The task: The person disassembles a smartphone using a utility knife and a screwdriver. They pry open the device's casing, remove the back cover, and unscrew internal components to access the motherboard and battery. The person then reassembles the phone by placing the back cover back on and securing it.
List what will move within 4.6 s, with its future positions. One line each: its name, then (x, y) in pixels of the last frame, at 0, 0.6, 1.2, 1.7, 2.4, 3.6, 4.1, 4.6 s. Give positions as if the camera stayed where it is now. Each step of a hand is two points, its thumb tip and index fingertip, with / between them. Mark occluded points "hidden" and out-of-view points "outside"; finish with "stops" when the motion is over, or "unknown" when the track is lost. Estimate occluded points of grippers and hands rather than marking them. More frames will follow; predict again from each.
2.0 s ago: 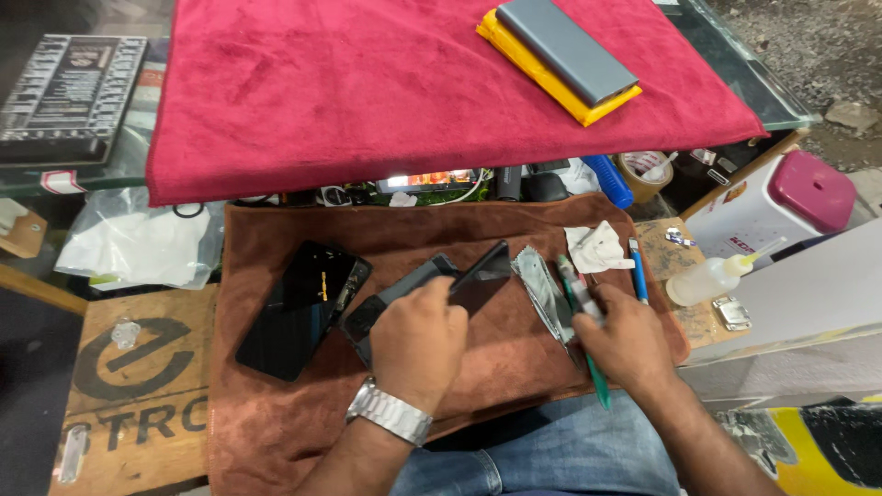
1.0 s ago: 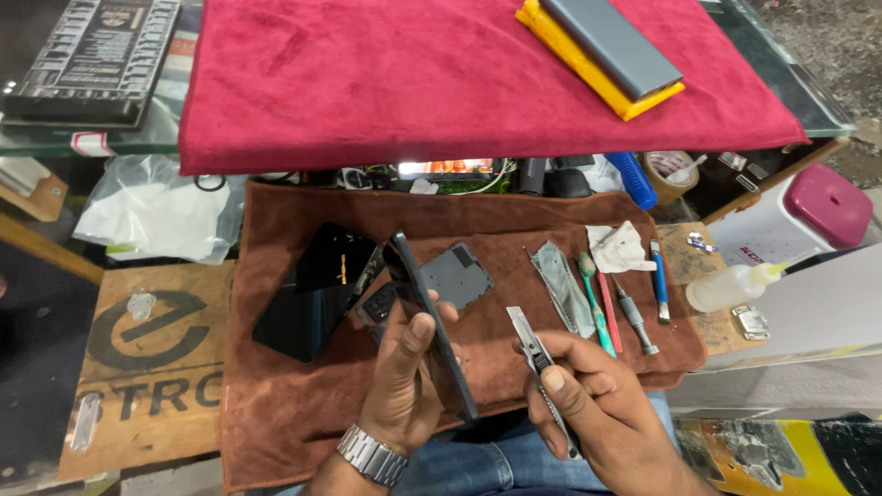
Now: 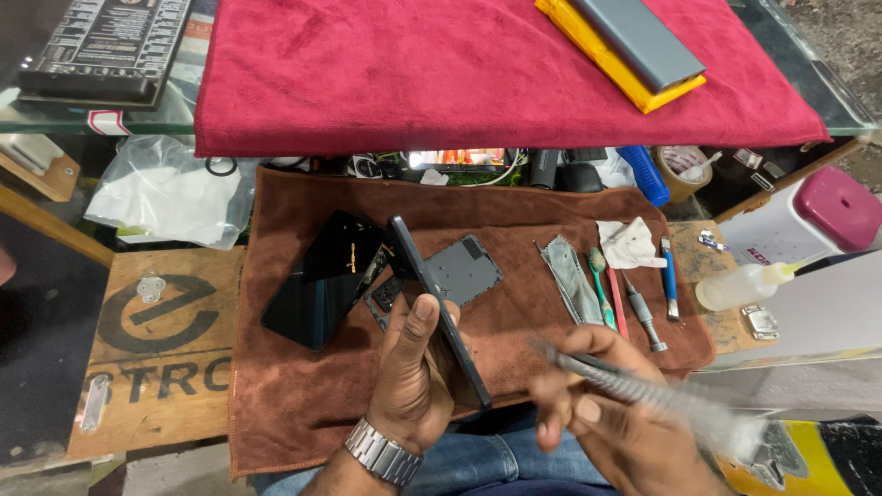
dark smartphone with black screen: (437, 311) (435, 319) (431, 316) (426, 318) (435, 313) (412, 285) (388, 320) (388, 308)
silver utility knife: (645, 393) (570, 452) (562, 445) (545, 456) (580, 373) (521, 348) (500, 379) (481, 395)
small black SIM tray: hidden hidden hidden hidden hidden (466, 334) (443, 363) (424, 386)
left hand: (424, 304)/(437, 302) (435, 317)/(438, 293) (440, 317)/(434, 296) (441, 316)/(423, 284) (450, 309)/(436, 283) (454, 290)/(401, 279) (421, 329)/(363, 309) unknown
right hand: (589, 402)/(566, 351) (521, 436)/(536, 408) (517, 431)/(529, 405) (509, 428)/(525, 412) (562, 339)/(524, 349) (475, 344)/(481, 322) (450, 380)/(463, 358) (436, 374)/(444, 368)

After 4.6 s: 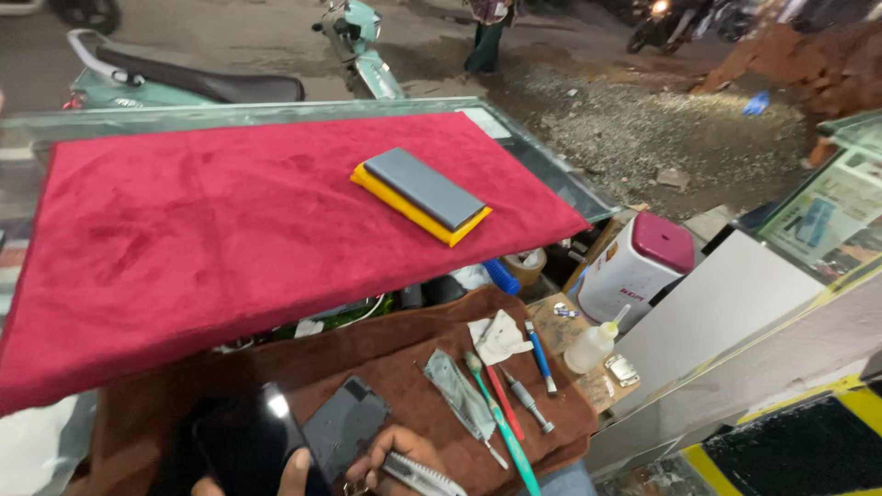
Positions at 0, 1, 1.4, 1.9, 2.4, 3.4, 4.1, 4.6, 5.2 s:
dark smartphone with black screen: (301, 418) (288, 393) (358, 433) (415, 472) (413, 477) (397, 479) (401, 483) (395, 470) (392, 476)
silver utility knife: (420, 477) (423, 477) (454, 385) (532, 418) (534, 427) (503, 468) (517, 466) (524, 470) (504, 422)
small black SIM tray: (356, 486) (381, 374) stops
right hand: (372, 468)/(380, 459) (390, 453)/(392, 442) (414, 368)/(417, 358) (481, 407)/(468, 381) (478, 422)/(470, 394) (451, 434)/(462, 416) (465, 438)/(471, 426) (472, 444)/(472, 421) (435, 429)/(446, 407)

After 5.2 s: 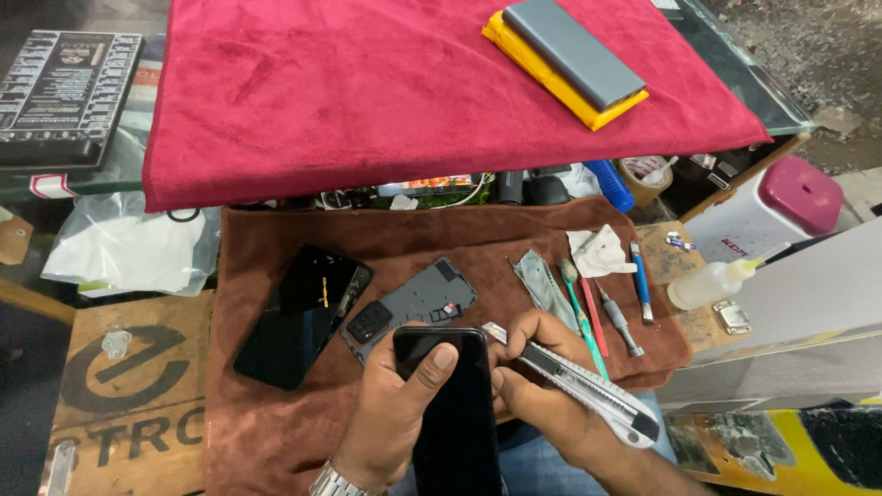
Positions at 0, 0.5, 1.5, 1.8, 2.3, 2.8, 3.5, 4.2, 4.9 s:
dark smartphone with black screen: (449, 413) (427, 398) (430, 366) (445, 376) (475, 396) (461, 408) (476, 439) (481, 453) (474, 455)
silver utility knife: (576, 382) (538, 418) (525, 440) (549, 434) (592, 414) (579, 410) (601, 397) (589, 382) (566, 388)
left hand: (446, 346)/(454, 347) (412, 329)/(420, 333) (433, 325)/(396, 298) (494, 385)/(431, 306) (525, 444)/(468, 335) (510, 463)/(489, 335) outside/(510, 372) (526, 450)/(523, 399) (510, 454)/(516, 408)
right hand: (498, 375)/(512, 355) (478, 434)/(483, 388) (486, 447)/(495, 413) (497, 435)/(510, 398) (532, 414)/(542, 370) (523, 414)/(528, 368) (538, 411)/(544, 375) (551, 416)/(538, 387) (531, 426)/(523, 391)

